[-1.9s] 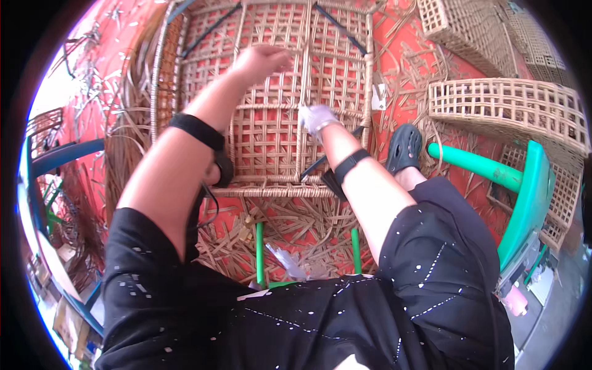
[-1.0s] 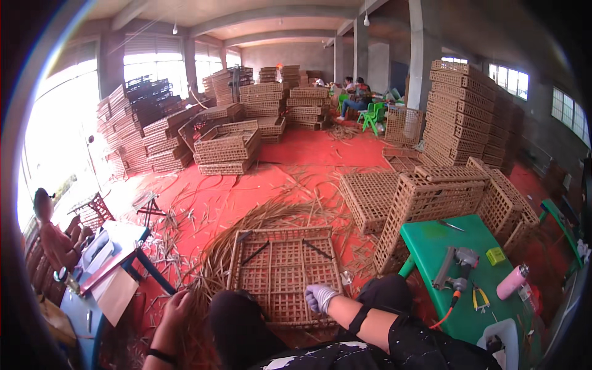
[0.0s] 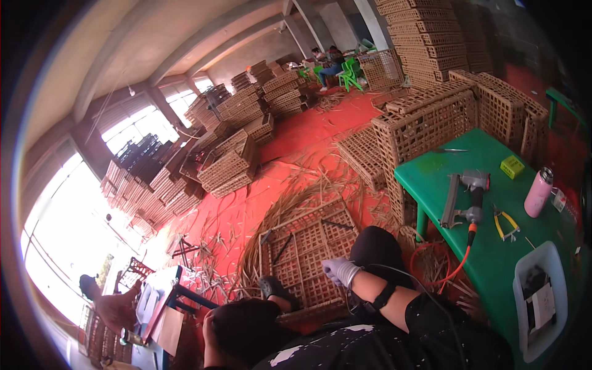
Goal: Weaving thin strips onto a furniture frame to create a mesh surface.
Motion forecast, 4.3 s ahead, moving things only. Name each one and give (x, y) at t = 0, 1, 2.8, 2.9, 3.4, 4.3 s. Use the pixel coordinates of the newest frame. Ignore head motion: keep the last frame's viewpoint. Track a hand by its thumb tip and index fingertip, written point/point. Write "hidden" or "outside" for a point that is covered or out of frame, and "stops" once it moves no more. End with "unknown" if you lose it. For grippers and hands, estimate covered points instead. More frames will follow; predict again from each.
thin tan weaving strip: (321, 264) (314, 269) (315, 258) (316, 257) (323, 267) (331, 253)
left hand: (210, 316)/(214, 309) (243, 318)/(232, 313) (335, 328)/(336, 323) (335, 318)/(335, 312) (239, 308)/(241, 309) (235, 316)/(239, 315)
right hand: (326, 260)/(322, 269) (318, 268)/(325, 278) (323, 243)/(328, 254) (325, 241)/(329, 253) (332, 250)/(336, 264) (333, 253)/(338, 268)

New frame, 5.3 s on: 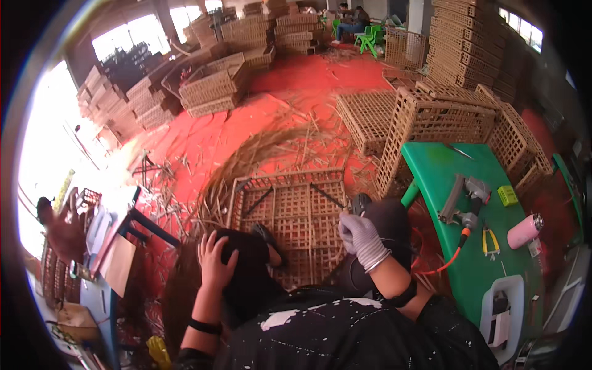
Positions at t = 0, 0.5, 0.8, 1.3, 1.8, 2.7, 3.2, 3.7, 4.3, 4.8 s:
thin tan weaving strip: (340, 215) (330, 214) (343, 201) (359, 182) (316, 195) (307, 209) (312, 202) (292, 173) (290, 239) (315, 249)
left hand: (233, 253)/(224, 239) (296, 211)/(298, 208) (306, 246)/(306, 246) (314, 257)/(312, 253) (317, 251)/(314, 254) (312, 252)/(311, 258) (315, 254)/(312, 253) (315, 250)/(313, 253) (311, 247)/(312, 255) (313, 252)/(312, 256)
right hand: (344, 211)/(344, 231) (348, 199)/(350, 216) (338, 169)/(337, 184) (332, 119)/(325, 127) (298, 113)/(301, 118) (311, 242)/(311, 243) (318, 245)/(325, 250) (294, 159)/(292, 163) (312, 238)/(313, 241) (316, 246)/(320, 244)

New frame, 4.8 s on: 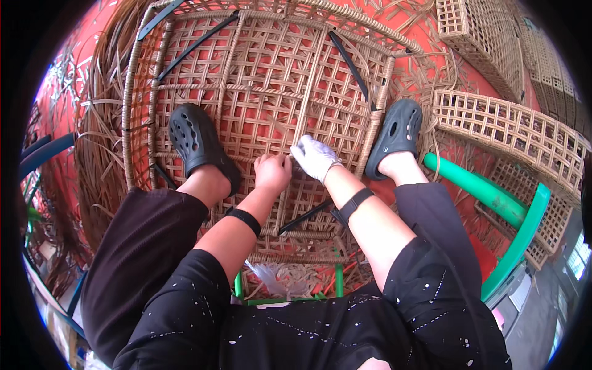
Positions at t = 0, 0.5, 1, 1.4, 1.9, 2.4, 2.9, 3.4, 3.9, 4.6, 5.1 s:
thin tan weaving strip: (292, 154) (405, 103) (267, 117) (265, 117) (317, 120) (273, 68) (279, 67) (316, 67) (321, 70) (318, 73) (402, 171)
left hand: (289, 160)/(284, 161) (298, 155)/(289, 153) (290, 146)/(288, 152) (289, 146)/(286, 152) (300, 153)/(289, 146) (296, 144)/(292, 148) (290, 141)/(287, 150) (298, 144)/(291, 142) (297, 152)/(291, 148) (296, 145)/(291, 141) (299, 147)/(294, 143)
right hand: (296, 151)/(304, 147) (496, 72)/(501, 44) (301, 123)/(303, 126) (288, 139)/(297, 137) (382, 30)/(370, 46) (304, 116)/(309, 121) (288, 133)/(293, 132) (299, 129)/(311, 129) (302, 121)/(316, 123) (307, 121)/(323, 122) (435, 100)/(440, 55)

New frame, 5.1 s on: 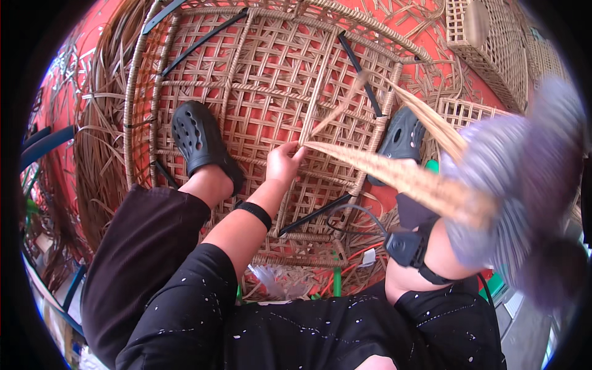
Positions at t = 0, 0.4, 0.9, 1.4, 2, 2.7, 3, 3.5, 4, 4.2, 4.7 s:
thin tan weaving strip: (407, 180) (278, 122) (268, 117) (404, 85) (268, 103) (330, 103) (310, 131) (400, 83) (295, 52) (300, 42) (328, 118)
left hand: (303, 149)/(297, 145) (296, 137)/(300, 146) (296, 143)/(301, 147) (307, 141)/(302, 139) (295, 134)/(296, 144) (297, 140)/(299, 137) (306, 147)/(299, 135) (306, 135)/(305, 132) (297, 126)/(303, 137) (298, 127)/(302, 137) (306, 137)/(302, 131)
right hand: (450, 121)/(459, 77) (321, 90)/(332, 86) (300, 137)/(311, 130) (529, 56)/(500, 46) (298, 123)/(302, 128) (305, 142)/(309, 141) (316, 115)/(329, 114) (517, 59)/(505, 29) (310, 119)/(314, 123) (316, 107)/(306, 115) (342, 85)/(346, 96)

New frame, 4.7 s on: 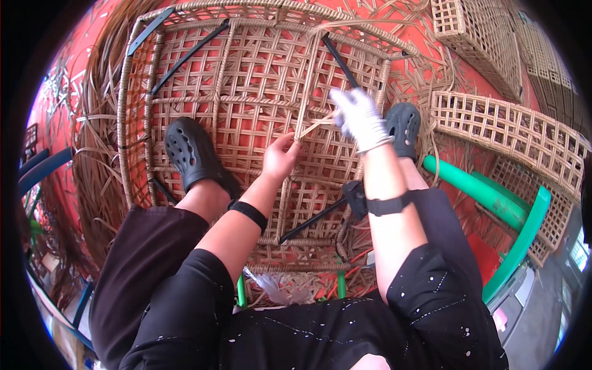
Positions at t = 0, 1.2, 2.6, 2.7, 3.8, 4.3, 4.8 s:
thin tan weaving strip: (319, 123) (294, 130) (304, 97) (330, 86) (317, 48) (253, 63) (254, 57)
left hand: (299, 143)/(295, 137) (291, 134)/(290, 141) (296, 129)/(293, 135) (299, 133)/(295, 133) (300, 123)/(300, 127) (293, 118)/(293, 128) (292, 124)/(294, 119)
right hand: (329, 89)/(334, 99) (296, 127)/(312, 127) (303, 125)/(315, 129) (317, 109)/(322, 120) (415, 39)/(418, 36) (297, 123)/(297, 126) (297, 123)/(296, 127)

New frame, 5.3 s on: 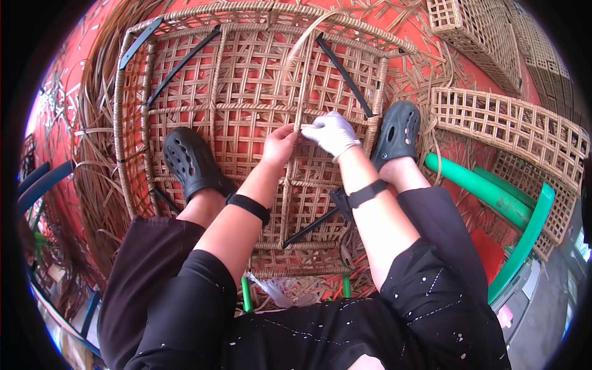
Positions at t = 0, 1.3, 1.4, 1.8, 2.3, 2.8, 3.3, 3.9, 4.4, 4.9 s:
thin tan weaving strip: (296, 51) (229, 193) (218, 194) (205, 173) (212, 178) (218, 182) (216, 179) (217, 160) (364, 62) (266, 53)
left hand: (297, 132)/(299, 126) (289, 132)/(286, 122) (290, 140)/(288, 123) (299, 125)/(296, 119) (295, 127)/(292, 120) (295, 130)/(291, 114) (298, 131)/(292, 115) (299, 127)/(296, 121) (304, 122)/(297, 111) (292, 109)/(291, 109)
right hand: (306, 128)/(314, 131) (293, 120)/(293, 125) (289, 122)/(290, 124) (297, 121)/(297, 126) (297, 121)/(299, 124) (292, 126)/(295, 126) (297, 119)/(297, 121) (299, 127)/(302, 129) (452, 17)/(435, 20) (377, 29)/(395, 28)

